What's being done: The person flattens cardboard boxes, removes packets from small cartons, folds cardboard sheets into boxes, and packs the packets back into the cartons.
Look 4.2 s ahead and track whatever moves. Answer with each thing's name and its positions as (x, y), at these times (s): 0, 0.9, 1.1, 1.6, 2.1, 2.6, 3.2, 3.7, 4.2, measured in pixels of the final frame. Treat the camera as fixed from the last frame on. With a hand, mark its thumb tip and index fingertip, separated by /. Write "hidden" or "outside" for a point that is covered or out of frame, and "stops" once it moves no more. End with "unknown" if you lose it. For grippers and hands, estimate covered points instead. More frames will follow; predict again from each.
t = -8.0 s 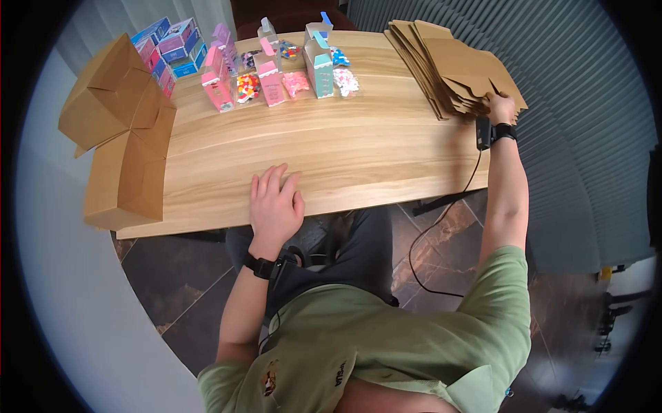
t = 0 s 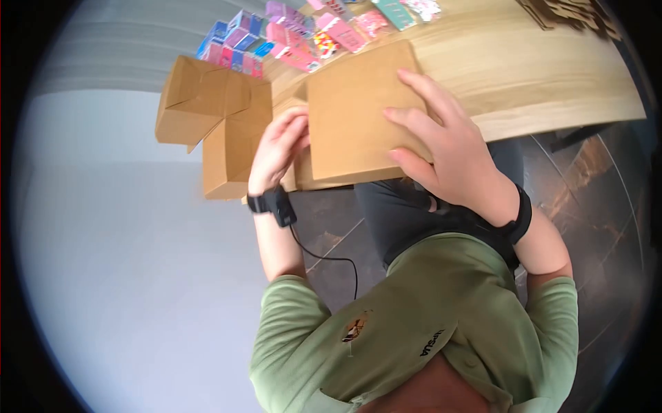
brown cardboard box: (362, 114) (323, 134) (217, 175) (182, 167) (185, 167) (190, 148) stops
brown cardboard box: hidden hidden hidden hidden hidden hidden hidden outside (538, 29)
left hand: (301, 120)/(312, 110) (212, 185)/(219, 162) (133, 247)/(132, 226) (141, 199)/(144, 192) (159, 185)/(146, 184) (173, 170)/(155, 165) (385, 124)/(378, 107) unknown
right hand: (395, 153)/(395, 116) (476, 70)/(468, 69) (473, 72)/(468, 72) (471, 75)/(468, 75) (472, 78)/(468, 78) (472, 79)/(468, 80) (518, 33)/(518, 28) unknown

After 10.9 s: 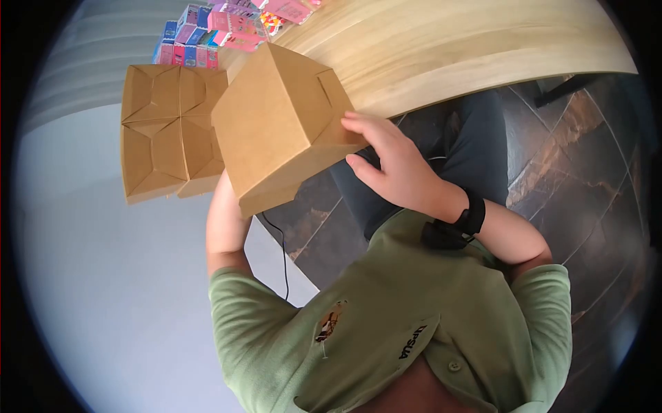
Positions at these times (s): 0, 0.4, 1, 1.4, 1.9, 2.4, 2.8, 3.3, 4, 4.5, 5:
brown cardboard box: (284, 124) (271, 122) (272, 112) (160, 116) (68, 169) (103, 149) (99, 145) (100, 132) (102, 109) (87, 115) (87, 115)
right hand: (353, 159)/(347, 116) (319, 145)/(283, 121) (336, 97)/(314, 55) (393, 45)/(387, 34) (398, 43)/(391, 42) (399, 47)/(392, 44) (399, 47)/(392, 44) (399, 46)/(393, 45) (399, 45)/(393, 47) (404, 32)/(398, 32) unknown

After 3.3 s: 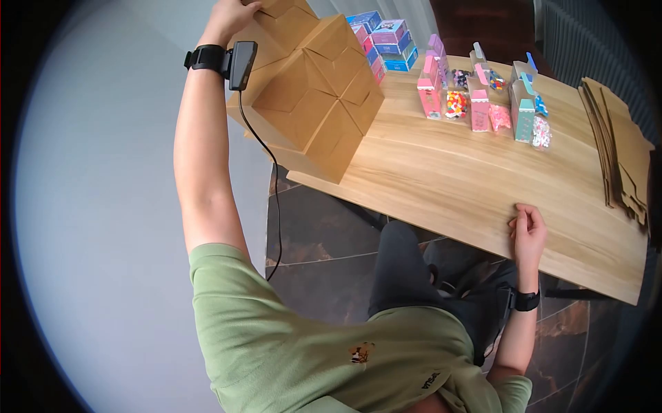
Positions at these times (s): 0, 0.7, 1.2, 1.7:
brown cardboard box: (274, 29) (303, 17) (316, 11) (316, 11)
brown cardboard box: (626, 145) (626, 145) (626, 145) (639, 162)
left hand: (257, 4)/outside outside (448, 167)/(457, 151) (463, 203)/(469, 190)
right hand: (521, 211)/(517, 206) (522, 211)/(517, 208) (534, 208)/(530, 204) (636, 189)/(649, 185)

